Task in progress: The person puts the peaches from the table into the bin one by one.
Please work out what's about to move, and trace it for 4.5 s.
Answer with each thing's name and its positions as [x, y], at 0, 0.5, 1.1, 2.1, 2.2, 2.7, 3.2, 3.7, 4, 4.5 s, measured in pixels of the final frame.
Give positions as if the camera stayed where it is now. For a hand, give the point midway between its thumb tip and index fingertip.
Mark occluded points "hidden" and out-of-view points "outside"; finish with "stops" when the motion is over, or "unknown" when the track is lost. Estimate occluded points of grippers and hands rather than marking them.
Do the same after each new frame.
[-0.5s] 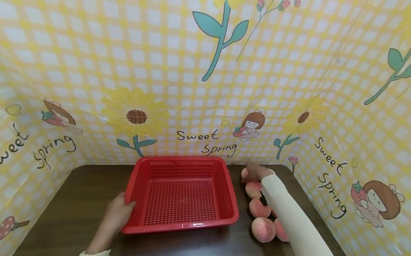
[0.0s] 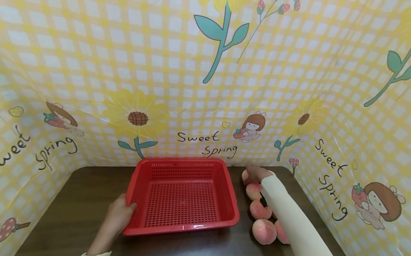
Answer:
pink peach: [249, 176] [247, 171] [246, 166] [231, 157] [229, 157] [218, 156] [203, 158] [191, 161] [184, 163] [173, 169]

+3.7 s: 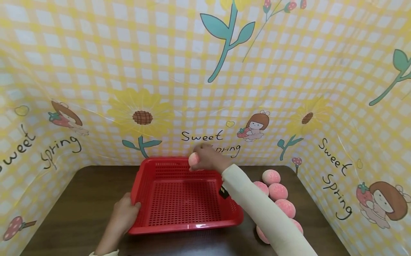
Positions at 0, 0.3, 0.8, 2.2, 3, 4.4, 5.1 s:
pink peach: [195, 160] [188, 162] [177, 168] [156, 183] [156, 183] [161, 182] [161, 182]
right hand: [184, 160] [177, 162] [167, 167] [149, 184] [149, 182] [161, 179] [186, 169]

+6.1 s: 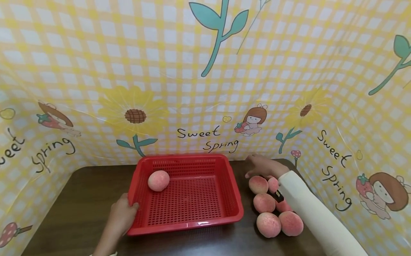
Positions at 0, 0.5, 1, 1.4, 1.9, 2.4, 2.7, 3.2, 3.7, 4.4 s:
pink peach: [258, 185] [258, 185] [257, 185] [256, 185] [256, 185] [256, 184] [255, 184] [253, 181] [250, 178] [246, 170]
right hand: [237, 168] [241, 174] [240, 181] [242, 187] [242, 188] [242, 188] [242, 188] [241, 186] [238, 178] [233, 172]

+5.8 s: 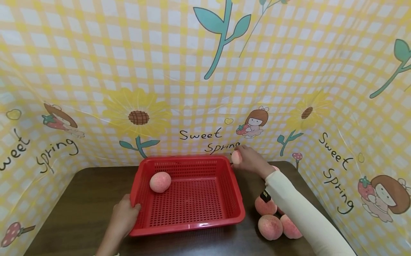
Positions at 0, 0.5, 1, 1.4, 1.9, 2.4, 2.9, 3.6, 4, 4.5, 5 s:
pink peach: [238, 157] [229, 154] [219, 157] [211, 159] [204, 163] [200, 166] [192, 171] [183, 175] [182, 175] [180, 177] [179, 179]
right hand: [225, 156] [217, 154] [207, 157] [200, 159] [194, 164] [189, 166] [183, 171] [175, 175] [173, 176] [171, 177] [170, 180]

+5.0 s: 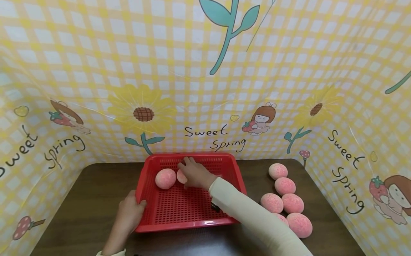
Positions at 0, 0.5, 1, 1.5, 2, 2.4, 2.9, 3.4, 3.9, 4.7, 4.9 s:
right hand: [175, 177] [175, 178] [175, 179] [175, 179] [174, 179] [173, 179] [174, 178] [176, 174] [206, 157] [258, 161] [260, 163]

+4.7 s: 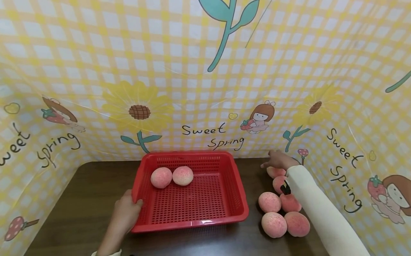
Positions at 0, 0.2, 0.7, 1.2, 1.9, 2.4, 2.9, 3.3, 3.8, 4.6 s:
pink peach: [270, 203] [270, 203] [270, 203] [267, 202] [260, 194] [258, 191] [249, 171] [238, 158] [219, 160] [206, 164]
right hand: [257, 160] [259, 161] [251, 168] [258, 203] [248, 194] [246, 190] [237, 171] [225, 159] [208, 159] [196, 164]

